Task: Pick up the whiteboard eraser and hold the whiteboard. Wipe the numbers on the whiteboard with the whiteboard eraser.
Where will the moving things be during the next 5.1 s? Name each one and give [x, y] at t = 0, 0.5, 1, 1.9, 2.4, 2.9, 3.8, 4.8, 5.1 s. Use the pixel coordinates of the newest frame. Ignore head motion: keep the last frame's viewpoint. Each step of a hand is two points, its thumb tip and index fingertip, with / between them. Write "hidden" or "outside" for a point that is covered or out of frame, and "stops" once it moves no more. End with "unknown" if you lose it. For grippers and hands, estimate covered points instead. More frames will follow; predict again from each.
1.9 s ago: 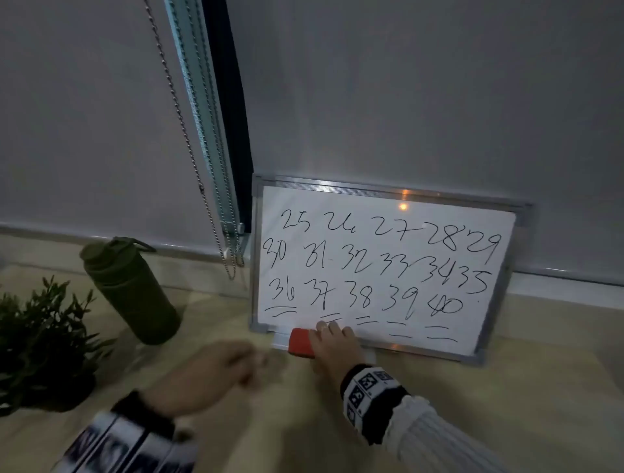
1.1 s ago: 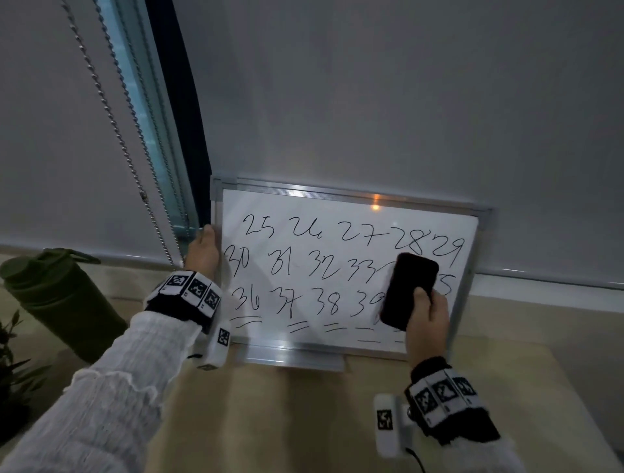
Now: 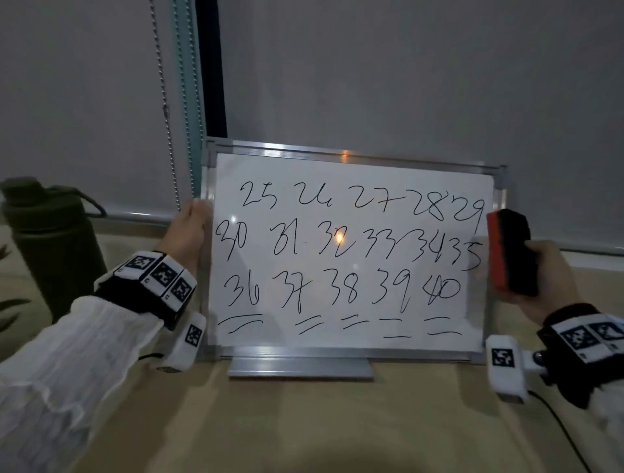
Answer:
red whiteboard eraser: [513, 253] [618, 245] [281, 361] [220, 333] [230, 361] [258, 371] [248, 291] [225, 248] [216, 267]
small aluminium-framed whiteboard: [349, 252] [367, 281] [369, 278] [371, 278] [373, 278] [370, 278] [375, 277] [374, 282] [373, 283]
left hand: [208, 198]/[223, 214] [167, 194]/[199, 211] [180, 209]/[204, 215] [171, 206]/[206, 227] [174, 209]/[205, 230] [173, 210]/[205, 226] [171, 210]/[209, 223] [174, 211]/[211, 228] [170, 210]/[207, 225]
right hand: [520, 230]/[498, 239] outside [294, 396]/[280, 345] [249, 344]/[212, 336] [259, 361]/[217, 358] [282, 372]/[246, 369] [249, 318]/[235, 286] [216, 277]/[215, 242] [221, 293]/[205, 260]

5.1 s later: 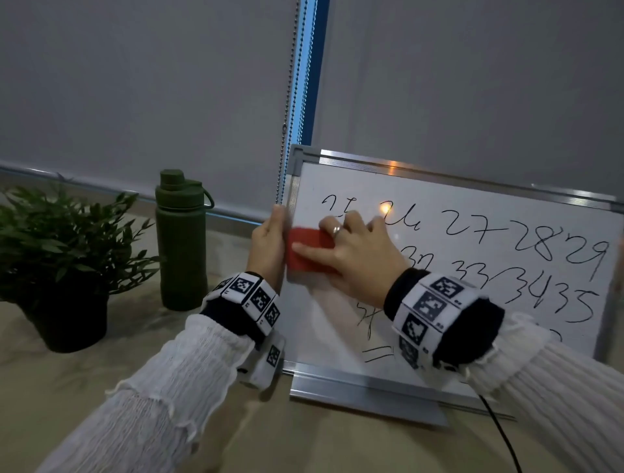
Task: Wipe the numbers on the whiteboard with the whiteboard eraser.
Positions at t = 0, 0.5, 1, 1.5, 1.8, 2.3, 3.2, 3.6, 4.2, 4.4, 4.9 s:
red whiteboard eraser: [313, 250] [354, 206] [344, 268] [378, 219] [369, 284] [386, 226] [407, 203] [423, 203] [403, 259] [415, 238] [442, 211]
left hand: [280, 202]/[305, 218] [282, 203]/[307, 218] [284, 203]/[307, 225] [286, 204]/[308, 227] [285, 204]/[302, 230] [285, 204]/[308, 226] [286, 205]/[307, 225] [289, 205]/[311, 229] [287, 204]/[307, 232] [288, 205]/[305, 236] [289, 204]/[306, 225]
right hand: [317, 270]/[303, 245] [346, 228]/[342, 200] [345, 288]/[333, 261] [376, 245]/[366, 213] [385, 306]/[358, 282] [377, 239]/[371, 217] [395, 212]/[392, 188] [410, 216]/[406, 190] [397, 277]/[388, 244] [411, 258]/[400, 231] [432, 238]/[425, 200]

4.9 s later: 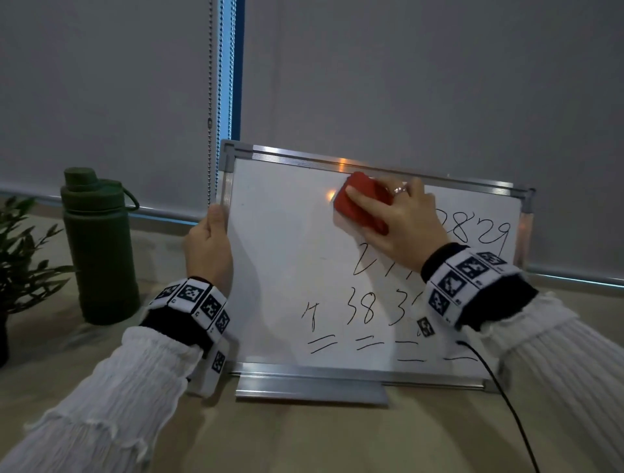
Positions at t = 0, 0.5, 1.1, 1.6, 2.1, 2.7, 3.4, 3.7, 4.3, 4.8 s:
red whiteboard eraser: [364, 202] [353, 220] [310, 297] [329, 343] [337, 320] [331, 276] [358, 324] [365, 345] [396, 273] [381, 291]
left hand: [214, 202]/[237, 223] [212, 202]/[233, 219] [215, 201]/[233, 209] [218, 201]/[232, 235] [219, 200]/[227, 235] [218, 202]/[233, 236] [218, 199]/[236, 234] [221, 200]/[238, 230] [223, 202]/[231, 235] [222, 200]/[237, 231]
right hand: [357, 228]/[348, 192] [348, 243]/[337, 212] [322, 305]/[297, 295] [343, 344]/[314, 338] [355, 325]/[324, 319] [324, 283]/[320, 265] [378, 335]/[344, 326] [378, 354]/[349, 343] [391, 280]/[379, 269] [379, 307]/[363, 287]

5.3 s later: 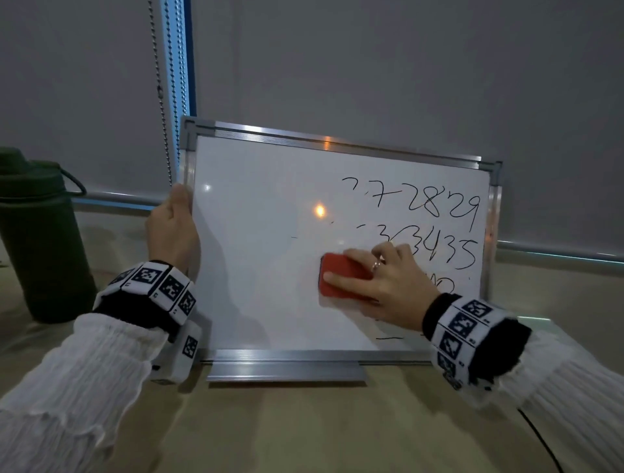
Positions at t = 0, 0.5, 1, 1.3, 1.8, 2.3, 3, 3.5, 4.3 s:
red whiteboard eraser: [346, 276] [337, 232] [389, 180] [342, 226] [371, 194] [372, 194] [333, 310] [345, 328] [361, 299]
small aluminium-framed whiteboard: [335, 247] [337, 250] [337, 249] [322, 259] [316, 256] [313, 248] [314, 248] [312, 245] [308, 248]
left hand: [175, 182]/[198, 209] [177, 182]/[197, 216] [174, 179]/[193, 219] [149, 171]/[170, 207] [153, 176]/[176, 210] stops
right hand: [348, 291]/[329, 263] [337, 256]/[320, 225] [372, 199]/[375, 164] [338, 234]/[327, 215] [355, 205]/[349, 183] [359, 217]/[360, 176] [332, 334]/[328, 285] [363, 370]/[342, 302] [367, 318]/[366, 277]

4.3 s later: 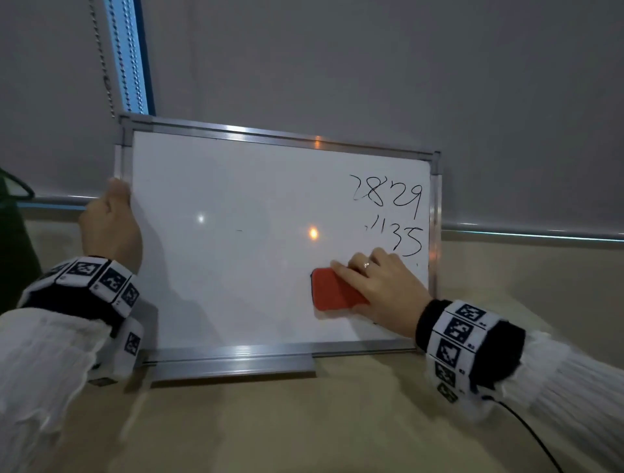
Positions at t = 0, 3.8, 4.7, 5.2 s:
red whiteboard eraser: [337, 289] [372, 286] [389, 297] [391, 209]
small aluminium-framed whiteboard: [283, 242] hidden hidden [296, 244]
right hand: [344, 307]/[341, 267] [383, 316]/[388, 271] [407, 325]/[401, 281] [397, 236]/[401, 191]

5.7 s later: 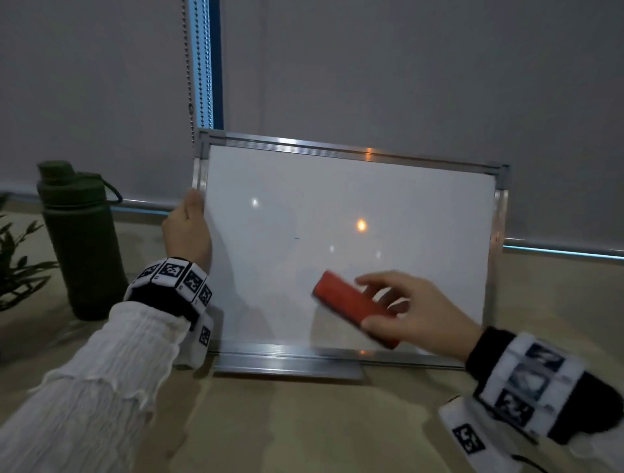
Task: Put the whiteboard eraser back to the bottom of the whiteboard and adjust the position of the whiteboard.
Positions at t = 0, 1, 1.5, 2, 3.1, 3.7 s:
red whiteboard eraser: [355, 308] [295, 364] stops
small aluminium-framed whiteboard: [347, 253] [347, 248] [346, 251] [345, 245] [368, 219] [369, 220]
left hand: [191, 187]/[209, 217] [182, 188]/[203, 219] [187, 192]/[210, 217] [202, 200]/[226, 210] [246, 184]/[248, 191] [259, 215]/[262, 202]
right hand: [364, 321]/[356, 278] [346, 280]/[346, 265] [511, 249]/[489, 250] [476, 251]/[464, 253] [481, 221]/[481, 225] [489, 253]/[491, 259]

